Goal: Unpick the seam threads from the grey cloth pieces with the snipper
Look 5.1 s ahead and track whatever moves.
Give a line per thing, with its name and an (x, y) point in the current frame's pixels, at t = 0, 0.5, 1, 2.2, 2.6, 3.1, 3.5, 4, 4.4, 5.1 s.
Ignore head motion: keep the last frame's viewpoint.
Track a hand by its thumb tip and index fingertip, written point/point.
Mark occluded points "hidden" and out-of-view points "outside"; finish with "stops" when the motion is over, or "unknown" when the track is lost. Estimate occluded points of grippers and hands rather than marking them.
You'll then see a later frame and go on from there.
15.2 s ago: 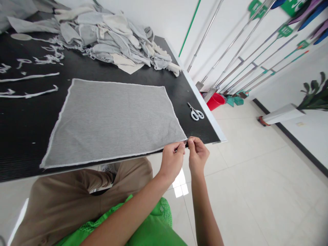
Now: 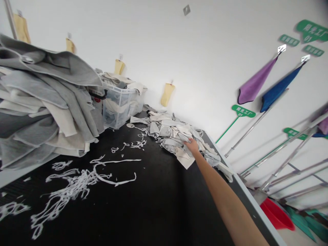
blue thread snipper: hidden hidden outside hidden (200, 161) hidden (159, 165) outside hidden hidden
light grey cloth with loose threads: (180, 139) (197, 137) (239, 163) hidden outside hidden outside outside outside outside
right hand: (185, 140)/(187, 139) (214, 128)/(211, 127) (259, 131)/(248, 128) unknown

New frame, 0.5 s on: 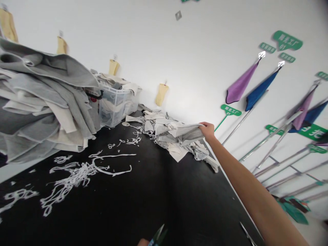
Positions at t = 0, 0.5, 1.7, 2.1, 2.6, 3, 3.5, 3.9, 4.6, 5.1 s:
blue thread snipper: hidden (147, 243) hidden (166, 136) (157, 88) (150, 155) outside outside outside outside
light grey cloth with loose threads: (186, 133) (214, 151) outside (245, 236) outside (175, 219) outside outside outside outside
right hand: (199, 125)/(198, 124) (229, 126)/(222, 123) outside/(324, 241) outside/(314, 214) outside (229, 190)/(225, 184) outside outside outside outside

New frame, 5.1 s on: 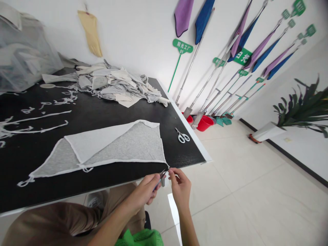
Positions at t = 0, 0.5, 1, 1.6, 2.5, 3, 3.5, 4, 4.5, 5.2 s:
blue thread snipper: (160, 179) (161, 176) (162, 174) (164, 172) (160, 181) (157, 187) (153, 194) (149, 196) (153, 192) (154, 190)
left hand: (163, 173)/(164, 181) (164, 167)/(165, 178) (166, 168)/(168, 173) (167, 169)/(169, 172) (165, 174)/(166, 180) (162, 179)/(164, 183) (158, 186)/(161, 189) (154, 189)/(158, 192) (158, 185)/(161, 190) (157, 186)/(159, 189)
right hand: (171, 171)/(169, 170) (171, 175)/(169, 173) (170, 178)/(168, 176) (169, 179)/(168, 177) (171, 181)/(169, 178) (170, 184)/(169, 181) (168, 188)/(167, 185) (165, 193)/(165, 190) stops

